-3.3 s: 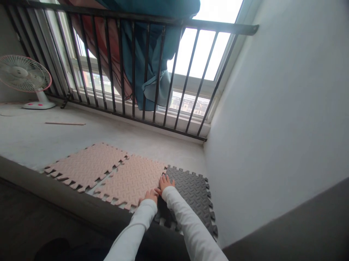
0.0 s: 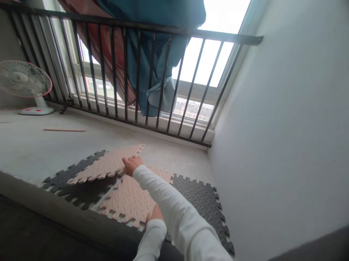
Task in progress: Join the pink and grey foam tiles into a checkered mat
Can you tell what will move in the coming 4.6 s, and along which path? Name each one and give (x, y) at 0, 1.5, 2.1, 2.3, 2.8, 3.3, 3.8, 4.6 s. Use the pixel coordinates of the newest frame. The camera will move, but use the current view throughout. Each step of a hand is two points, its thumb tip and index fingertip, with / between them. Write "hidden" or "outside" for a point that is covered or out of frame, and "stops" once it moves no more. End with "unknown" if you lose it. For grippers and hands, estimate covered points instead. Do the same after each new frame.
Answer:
pink foam tile: (106, 165) (193, 170) (194, 166) stops
left hand: (168, 221)/(167, 207) (164, 226)/(165, 209) stops
right hand: (124, 171)/(125, 164) (188, 190)/(188, 182) (188, 184)/(188, 177) (187, 184)/(190, 176) (184, 182)/(190, 176) (173, 178)/(178, 173) (187, 178)/(195, 176) (191, 186)/(197, 179)

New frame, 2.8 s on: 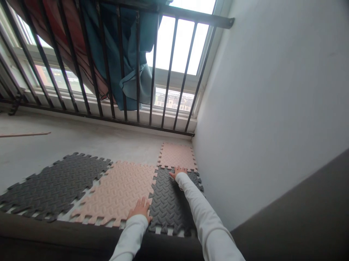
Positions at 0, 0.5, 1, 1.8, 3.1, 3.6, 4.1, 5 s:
grey foam tile: (59, 183) (59, 183) (59, 183) (59, 183) (59, 183) (60, 183) (68, 174) (144, 151)
left hand: (149, 219)/(149, 202) (149, 219)/(149, 202) (149, 219)/(149, 202) (149, 219)/(149, 202) (150, 222)/(150, 200) (69, 212)/(70, 207) (74, 188)/(71, 184) (157, 163)/(157, 165)
right hand: (168, 173)/(174, 167) (157, 171)/(162, 165) (171, 168)/(179, 165) (176, 175)/(181, 168) unknown

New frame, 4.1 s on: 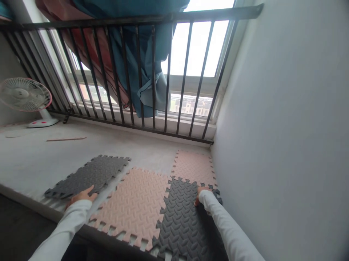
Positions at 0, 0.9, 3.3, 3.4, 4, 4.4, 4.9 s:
grey foam tile: (92, 177) (157, 159) hidden (156, 159) stops
left hand: (95, 191)/(93, 186) (171, 173)/(171, 174) unknown

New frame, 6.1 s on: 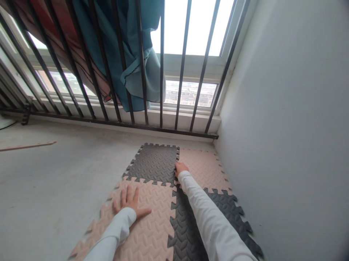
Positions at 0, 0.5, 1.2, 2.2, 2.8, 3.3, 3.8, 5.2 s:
right hand: (176, 172)/(174, 167) (176, 171)/(175, 171) (173, 162)/(175, 161) (171, 154)/(176, 151) (171, 152)/(177, 148) (185, 185)/(188, 174) outside/(210, 233) outside/(229, 244)

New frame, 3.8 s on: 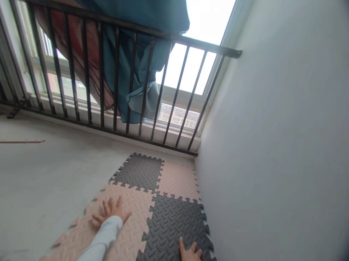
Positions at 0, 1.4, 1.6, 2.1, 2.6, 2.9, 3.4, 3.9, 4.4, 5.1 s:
left hand: (126, 212)/(121, 198) outside outside outside outside outside outside outside outside outside
right hand: outside/(179, 239) outside/(190, 242) (181, 256)/(190, 225) outside/(181, 223) outside/(182, 224) outside/(182, 223) unknown

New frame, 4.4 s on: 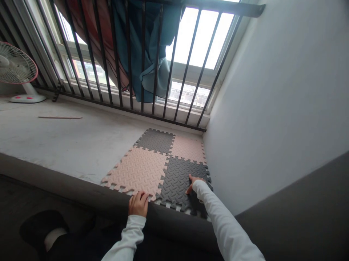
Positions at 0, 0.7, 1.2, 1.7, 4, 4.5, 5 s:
pink foam tile: (139, 171) (139, 171) (138, 169) (139, 154) hidden hidden (74, 146)
grey foam tile: (156, 141) (156, 141) (156, 141) (156, 141) (124, 166) (129, 166) (123, 173)
left hand: (146, 195)/(148, 194) (145, 196)/(147, 195) (144, 189)/(148, 187) (138, 158)/(139, 156) unknown
right hand: (187, 195)/(189, 174) (187, 195)/(189, 175) (186, 195)/(189, 175) (186, 195)/(189, 174) (137, 188)/(136, 184) (148, 179)/(145, 175) (161, 182)/(160, 175)

